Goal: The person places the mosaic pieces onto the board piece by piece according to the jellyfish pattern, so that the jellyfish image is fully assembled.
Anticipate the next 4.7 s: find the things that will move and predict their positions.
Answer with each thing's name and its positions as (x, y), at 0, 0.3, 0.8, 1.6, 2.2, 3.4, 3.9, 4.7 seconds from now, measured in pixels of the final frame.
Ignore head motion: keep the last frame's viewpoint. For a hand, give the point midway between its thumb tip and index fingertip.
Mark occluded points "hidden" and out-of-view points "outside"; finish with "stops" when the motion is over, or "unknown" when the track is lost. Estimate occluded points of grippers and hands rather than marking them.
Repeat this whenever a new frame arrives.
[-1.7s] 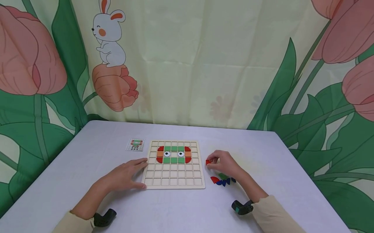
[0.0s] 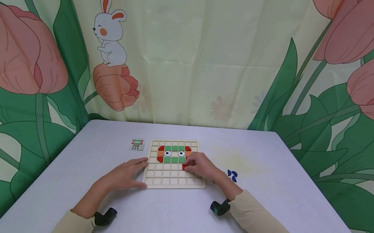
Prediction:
green square piece: (224, 175) (224, 175) (224, 175) (224, 175) (224, 176) (217, 173) (212, 170) (191, 169)
right hand: (185, 168) (182, 169) (184, 167) (211, 168) (225, 175) (219, 174) (212, 171) (191, 171)

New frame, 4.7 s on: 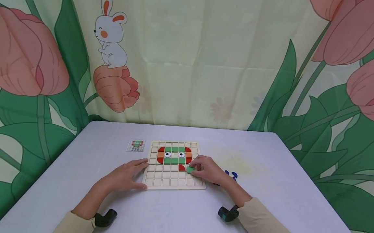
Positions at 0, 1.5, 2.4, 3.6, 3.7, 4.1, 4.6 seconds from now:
green square piece: (191, 170) (174, 167) stops
red quarter-circle piece: hidden hidden hidden (214, 179) (212, 177) (211, 175) (198, 171)
right hand: (191, 171) (177, 170) (183, 169) (214, 181) (213, 179) (212, 177) (200, 173)

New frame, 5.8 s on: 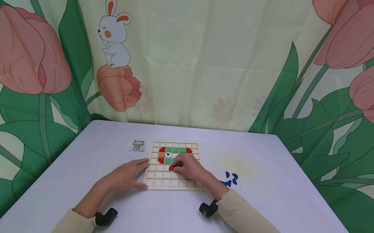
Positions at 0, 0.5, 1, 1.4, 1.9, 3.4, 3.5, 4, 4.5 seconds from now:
blue half-circle piece: (235, 176) (235, 176) (235, 176) (235, 176) hidden (233, 177) (233, 176) (229, 175) (209, 175)
right hand: (174, 170) (168, 170) (176, 169) (188, 169) (210, 171) (235, 178) (234, 179) (230, 178) (209, 177)

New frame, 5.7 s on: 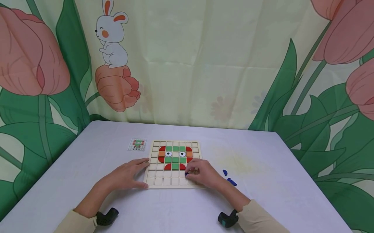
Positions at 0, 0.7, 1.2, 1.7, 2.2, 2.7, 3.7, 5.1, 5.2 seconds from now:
blue half-circle piece: (225, 172) (225, 172) (225, 172) (225, 172) (225, 172) (225, 172) (225, 173) (200, 175) (196, 177)
right hand: (186, 176) (183, 176) (182, 177) (183, 176) (184, 175) (185, 174) (227, 172) (200, 178) (196, 179)

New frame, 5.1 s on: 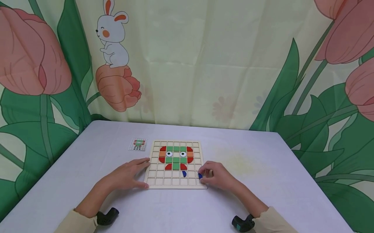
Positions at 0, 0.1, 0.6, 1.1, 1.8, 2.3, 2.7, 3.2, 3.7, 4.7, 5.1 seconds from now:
blue half-circle piece: (200, 175) (196, 177) (188, 181) stops
blue half-circle piece: (221, 181) (221, 181) (221, 181) (221, 181) (221, 181) (221, 181) (220, 180) (219, 179) (213, 175) (181, 173) (177, 173)
right hand: (200, 178) (196, 179) (187, 183) (186, 183) (204, 177) (222, 176) (222, 181) (220, 180) (212, 178) (180, 176) (177, 175)

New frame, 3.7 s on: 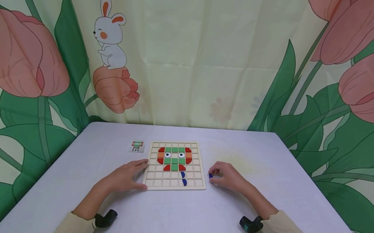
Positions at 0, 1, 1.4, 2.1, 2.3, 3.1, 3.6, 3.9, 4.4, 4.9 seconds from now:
blue half-circle piece: (211, 175) (179, 173) (176, 174) stops
blue half-circle piece: (225, 181) (225, 181) (225, 181) hidden hidden (225, 180) (218, 178) stops
blue half-circle piece: (229, 183) (229, 183) (229, 183) hidden hidden (228, 182) (220, 182) (219, 181) (215, 182) (214, 183)
blue half-circle piece: (233, 184) (233, 184) (233, 184) hidden hidden (232, 182) (223, 179) (221, 179) stops
right hand: (210, 178) (179, 176) (175, 176) (195, 173) (207, 173) (231, 183) (223, 181) (218, 182) stops

